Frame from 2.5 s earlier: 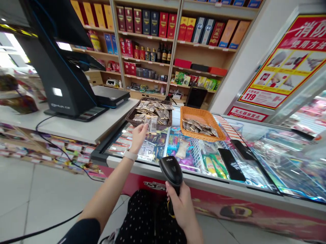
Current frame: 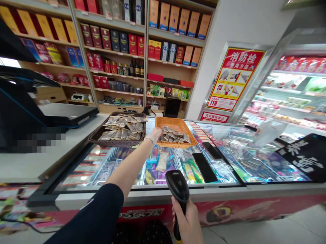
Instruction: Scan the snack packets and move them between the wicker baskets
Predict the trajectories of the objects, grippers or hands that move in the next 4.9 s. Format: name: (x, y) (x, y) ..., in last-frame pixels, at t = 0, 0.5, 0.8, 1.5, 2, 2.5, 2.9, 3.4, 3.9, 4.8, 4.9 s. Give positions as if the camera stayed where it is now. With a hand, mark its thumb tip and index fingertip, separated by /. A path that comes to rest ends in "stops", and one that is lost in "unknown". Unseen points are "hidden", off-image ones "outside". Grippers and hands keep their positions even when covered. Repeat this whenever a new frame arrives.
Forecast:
black handheld barcode scanner: (178, 188) (153, 190) (155, 192) (142, 194) (134, 192) (135, 192) (144, 190) (171, 186) (162, 188) (144, 192) (144, 192)
small clear snack packet: hidden hidden (130, 125) (125, 162) (125, 164) (125, 164) (129, 154) (173, 129) hidden hidden hidden
right hand: (174, 195)/(170, 201) (149, 202)/(147, 202) (150, 204)/(148, 206) (136, 207)/(137, 203) (128, 205)/(130, 199) (128, 204)/(130, 200) (138, 200)/(138, 198) (166, 195)/(163, 203) unknown

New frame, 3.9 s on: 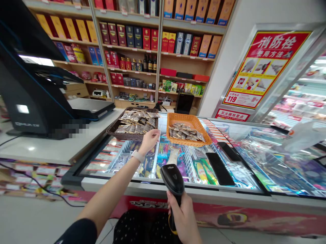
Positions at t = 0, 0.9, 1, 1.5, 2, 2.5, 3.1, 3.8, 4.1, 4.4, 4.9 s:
black handheld barcode scanner: (173, 184) (156, 186) (156, 186) (158, 186) (164, 188) (158, 188) (157, 189) (171, 186) (175, 186) (167, 185) (164, 188)
small clear snack packet: hidden hidden hidden (140, 118) (149, 152) (146, 159) (146, 159) (173, 126) (179, 133) hidden hidden
left hand: (160, 134)/(161, 132) (140, 128)/(138, 130) (140, 127)/(137, 128) (141, 125)/(141, 126) (147, 151)/(145, 152) (145, 159)/(142, 159) (145, 159)/(143, 159) (172, 131)/(173, 127) (178, 134)/(180, 130) (155, 128)/(154, 125) (145, 126)/(143, 131)

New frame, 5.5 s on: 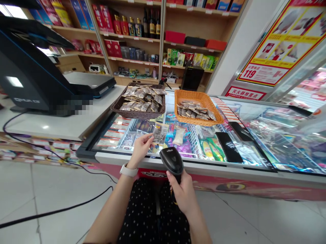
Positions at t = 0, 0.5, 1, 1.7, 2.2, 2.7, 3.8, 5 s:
black handheld barcode scanner: (172, 162) (167, 158) (167, 158) (178, 161) (182, 162) (173, 165) (155, 159) (185, 161)
small clear snack packet: (160, 133) (158, 133) (158, 132) (179, 104) (184, 105) hidden hidden hidden
small clear snack packet: hidden hidden hidden hidden hidden (151, 103) (146, 133) (194, 107)
left hand: (155, 137)/(154, 135) (156, 138)/(153, 136) (155, 138)/(153, 136) (176, 108)/(174, 106) (178, 105)/(180, 103) (155, 107)/(153, 108) (143, 139)/(142, 134) (194, 113)/(192, 105)
right hand: (168, 170)/(166, 170) (162, 165)/(161, 161) (163, 165)/(162, 161) (174, 168)/(169, 171) (178, 170)/(174, 171) (170, 174)/(165, 175) (149, 168)/(149, 163) (181, 169)/(176, 168)

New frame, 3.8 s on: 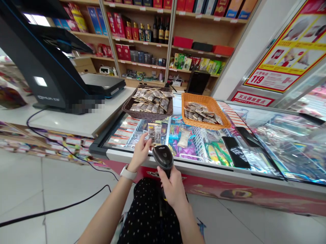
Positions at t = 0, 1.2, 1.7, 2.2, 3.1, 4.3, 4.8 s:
black handheld barcode scanner: (164, 159) (192, 162) (187, 161) (178, 163) (175, 152) (164, 164) (164, 163)
small clear snack packet: (154, 133) (202, 110) hidden hidden hidden hidden hidden
small clear snack packet: hidden hidden hidden hidden (150, 104) (153, 132) (154, 133)
left hand: (152, 139)/(150, 134) (202, 116)/(199, 109) (156, 105)/(158, 104) (156, 108)/(152, 111) (156, 104)/(151, 101) (153, 138)/(152, 130) (154, 139)/(153, 130)
right hand: (159, 167)/(158, 162) (190, 169)/(184, 169) (185, 168)/(178, 169) (176, 171)/(171, 170) (171, 162)/(167, 163) (159, 173)/(159, 169) (159, 171)/(159, 168)

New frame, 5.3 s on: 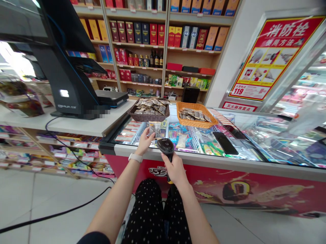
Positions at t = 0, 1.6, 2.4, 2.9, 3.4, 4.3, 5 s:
black handheld barcode scanner: (166, 148) (185, 156) (176, 151) (175, 152) (176, 154) (172, 150) (172, 149)
small clear snack packet: (155, 129) (187, 112) hidden hidden hidden hidden hidden
small clear snack packet: hidden hidden hidden hidden (149, 108) (161, 129) (162, 130)
left hand: (156, 132)/(154, 128) (189, 112)/(187, 109) (153, 112)/(145, 113) (154, 113)/(146, 113) (155, 107)/(151, 110) (161, 133)/(157, 130) (161, 132)/(158, 131)
right hand: (163, 153)/(162, 154) (183, 160)/(180, 164) (173, 156)/(169, 159) (172, 158)/(169, 160) (173, 160)/(170, 160) (168, 155)/(166, 154) (168, 154)/(167, 154)

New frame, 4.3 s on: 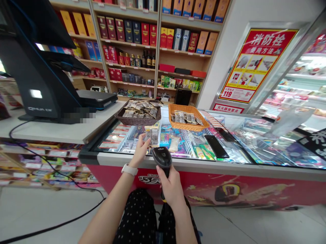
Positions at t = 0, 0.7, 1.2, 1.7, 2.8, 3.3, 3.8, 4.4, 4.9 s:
black handheld barcode scanner: (162, 159) (163, 158) (166, 154) (169, 145) (189, 150) (189, 150) (164, 145) (168, 149) (173, 149)
small clear snack packet: (152, 134) (152, 135) (152, 135) (155, 128) (180, 113) hidden hidden hidden hidden
small clear snack packet: hidden hidden hidden hidden hidden hidden hidden (131, 106) (153, 132)
left hand: (151, 139)/(147, 136) (151, 138)/(149, 136) (150, 138)/(148, 136) (154, 131)/(151, 130) (185, 115)/(183, 113) unknown
right hand: (158, 165)/(156, 163) (158, 164)/(157, 163) (161, 158)/(161, 162) (164, 147)/(166, 157) (186, 153)/(184, 161) (186, 153)/(183, 161) (160, 150)/(159, 156) (164, 153)/(162, 160) (168, 152)/(167, 157)

